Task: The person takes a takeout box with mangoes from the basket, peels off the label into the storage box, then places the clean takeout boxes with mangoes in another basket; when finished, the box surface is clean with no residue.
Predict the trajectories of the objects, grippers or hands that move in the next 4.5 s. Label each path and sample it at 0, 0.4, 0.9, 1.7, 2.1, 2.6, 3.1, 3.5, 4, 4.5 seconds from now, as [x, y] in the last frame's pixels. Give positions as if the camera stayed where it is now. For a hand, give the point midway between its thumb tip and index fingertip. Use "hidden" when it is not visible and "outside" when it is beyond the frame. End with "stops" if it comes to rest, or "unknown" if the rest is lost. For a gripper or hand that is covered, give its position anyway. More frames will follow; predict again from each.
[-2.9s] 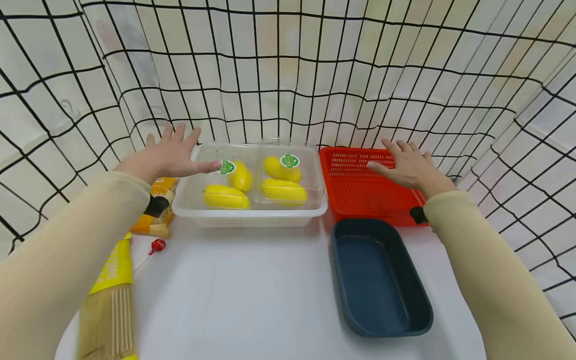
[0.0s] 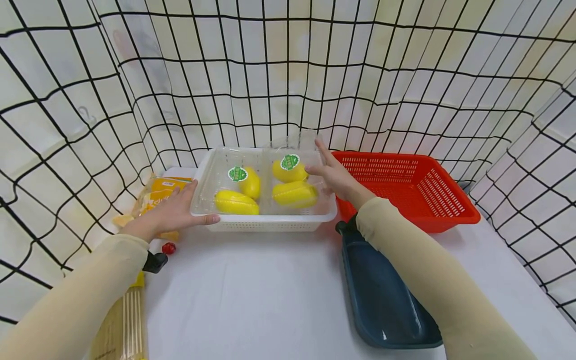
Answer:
clear plastic takeout box with two mangoes: [293, 176] [293, 174] [288, 198] [281, 296] [283, 292] [285, 291] [285, 291] [285, 291] [285, 291] [287, 295]
round green and white sticker label: [289, 161] [289, 159] [285, 182] [281, 276] [284, 272] stops
left hand: [203, 197] [202, 197] [200, 196] [202, 194] [201, 195] [203, 195] [203, 196] [205, 196] [207, 189] [283, 262]
right hand: [300, 153] [301, 149] [308, 176] [302, 269] [305, 269] [309, 271] [310, 270] [311, 273] [309, 277] [305, 279]

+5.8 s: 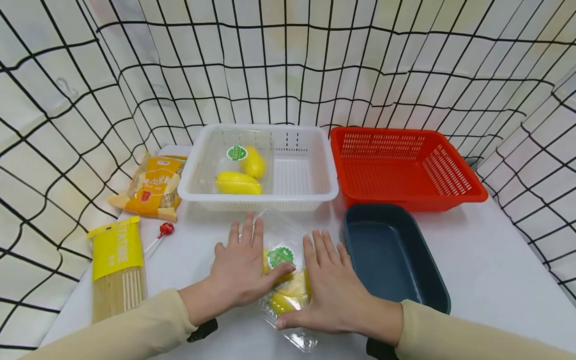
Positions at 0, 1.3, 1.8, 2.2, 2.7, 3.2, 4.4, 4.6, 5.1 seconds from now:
clear plastic takeout box with two mangoes: [283, 277] [288, 267] [287, 266] [287, 266] [287, 267] hidden hidden hidden hidden
left hand: [265, 240] [262, 256] stops
right hand: [280, 275] [293, 262] [298, 259] [282, 254] [266, 267] [268, 269] [265, 260] stops

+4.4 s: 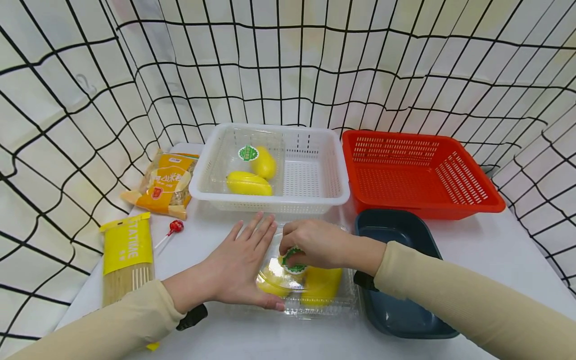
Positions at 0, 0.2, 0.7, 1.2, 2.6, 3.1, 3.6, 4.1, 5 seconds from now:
round green and white sticker label: [294, 261] [295, 262] [295, 263] [298, 260] [374, 233] [378, 240] [373, 245] stops
right hand: [275, 263] [277, 264] [273, 264] [278, 255] [363, 222] [364, 229] [360, 235] stops

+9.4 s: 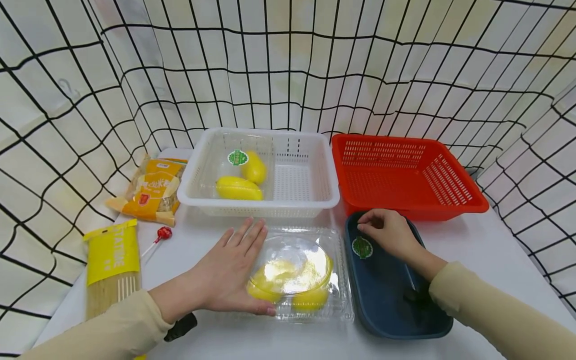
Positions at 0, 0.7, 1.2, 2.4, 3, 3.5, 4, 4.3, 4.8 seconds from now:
clear plastic takeout box with two mangoes: hidden [290, 274] [287, 279] [286, 289] [276, 286] [277, 282] [277, 281] [283, 281] [284, 282]
right hand: [347, 226] [293, 237] [298, 246] [301, 258] [301, 260] [293, 241] [293, 247] [298, 248] [301, 249]

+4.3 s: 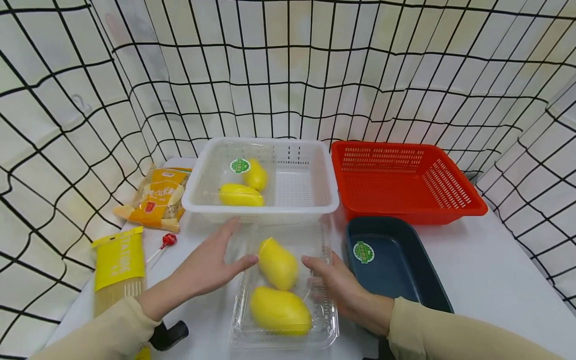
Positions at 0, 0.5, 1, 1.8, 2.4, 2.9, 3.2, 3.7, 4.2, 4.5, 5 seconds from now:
clear plastic takeout box with two mangoes: [284, 284] [286, 286] [288, 285] [339, 216] [398, 148] [395, 158] [384, 169] [379, 172] [381, 173] [378, 178] hidden
left hand: [238, 234] [201, 190] stops
right hand: [299, 252] [302, 253] [301, 252] [346, 184] [409, 122] [398, 134] [385, 147] [381, 159] [388, 160] [389, 167] unknown

